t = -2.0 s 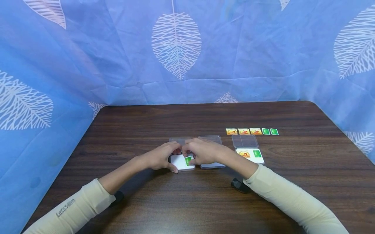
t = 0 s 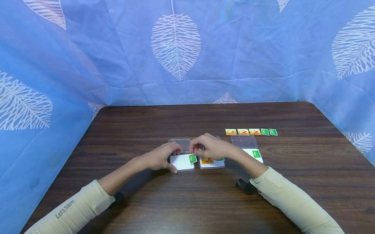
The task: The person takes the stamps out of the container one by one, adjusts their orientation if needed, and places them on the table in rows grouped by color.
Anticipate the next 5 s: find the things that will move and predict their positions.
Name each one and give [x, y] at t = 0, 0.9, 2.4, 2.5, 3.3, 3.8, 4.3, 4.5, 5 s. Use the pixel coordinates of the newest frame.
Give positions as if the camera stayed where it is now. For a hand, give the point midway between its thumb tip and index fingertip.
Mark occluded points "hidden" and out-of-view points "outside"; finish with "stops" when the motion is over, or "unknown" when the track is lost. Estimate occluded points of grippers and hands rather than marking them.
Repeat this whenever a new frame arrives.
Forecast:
green stamp: [193, 159] [203, 147] [227, 137] [228, 136] [235, 133] [241, 132] [250, 129] [254, 129] [266, 128]
right hand: [197, 154] [208, 143] [232, 133] [234, 132] [242, 129] [247, 127] [256, 125] [259, 124] [273, 123]

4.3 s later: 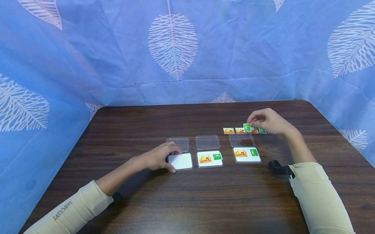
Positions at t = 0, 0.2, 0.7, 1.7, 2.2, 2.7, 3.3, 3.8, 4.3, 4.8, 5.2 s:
green stamp: [247, 128] [251, 128] [263, 127] [280, 130] stops
left hand: [183, 162] [184, 162] [183, 162] [183, 163] [183, 162] [183, 162] [183, 163] [183, 162] [184, 162] [186, 161] [202, 158]
right hand: [253, 124] [257, 123] [271, 122] [287, 125] [286, 126] [286, 126] [285, 124] [276, 122] [263, 122] [254, 125] [244, 130]

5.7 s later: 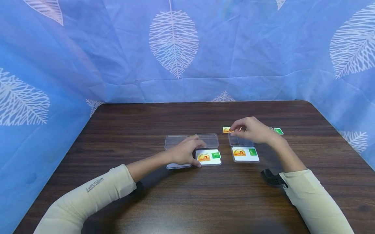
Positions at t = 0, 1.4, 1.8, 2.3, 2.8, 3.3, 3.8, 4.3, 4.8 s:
left hand: [209, 157] [210, 158] [211, 152] stops
right hand: [235, 134] [218, 149] [211, 154] [207, 156] [207, 157] [207, 158] [208, 157] [205, 159] [204, 155]

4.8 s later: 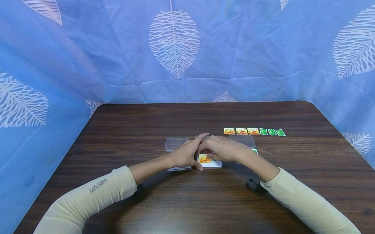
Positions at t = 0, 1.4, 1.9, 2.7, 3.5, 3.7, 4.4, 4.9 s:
orange and yellow stamp: [205, 159] [209, 158] [215, 155] [223, 150] [224, 138] [222, 136] [221, 131] [219, 129]
right hand: [205, 157] [210, 153] [217, 150] [224, 146] [226, 133] [226, 131] [225, 126] [222, 124]

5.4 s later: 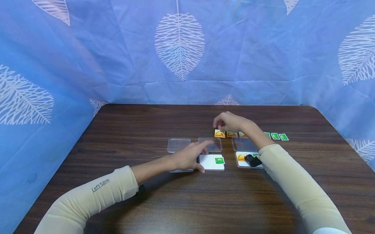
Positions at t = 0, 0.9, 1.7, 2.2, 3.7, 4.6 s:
right hand: [221, 128] [222, 129] [223, 134] [222, 146] [222, 161] [226, 158]

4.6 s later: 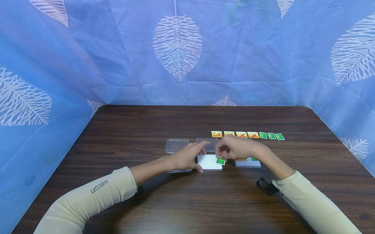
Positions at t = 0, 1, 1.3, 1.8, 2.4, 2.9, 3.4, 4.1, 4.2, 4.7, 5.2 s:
green stamp: [221, 161] [224, 153] [225, 151] [237, 146] [247, 142] [255, 140] [260, 138] [263, 138] [263, 137] [275, 135] [284, 134]
right hand: [223, 158] [225, 152] [229, 149] [240, 144] [250, 140] [258, 138] [264, 135] [266, 135] [267, 135] [279, 133] [287, 131]

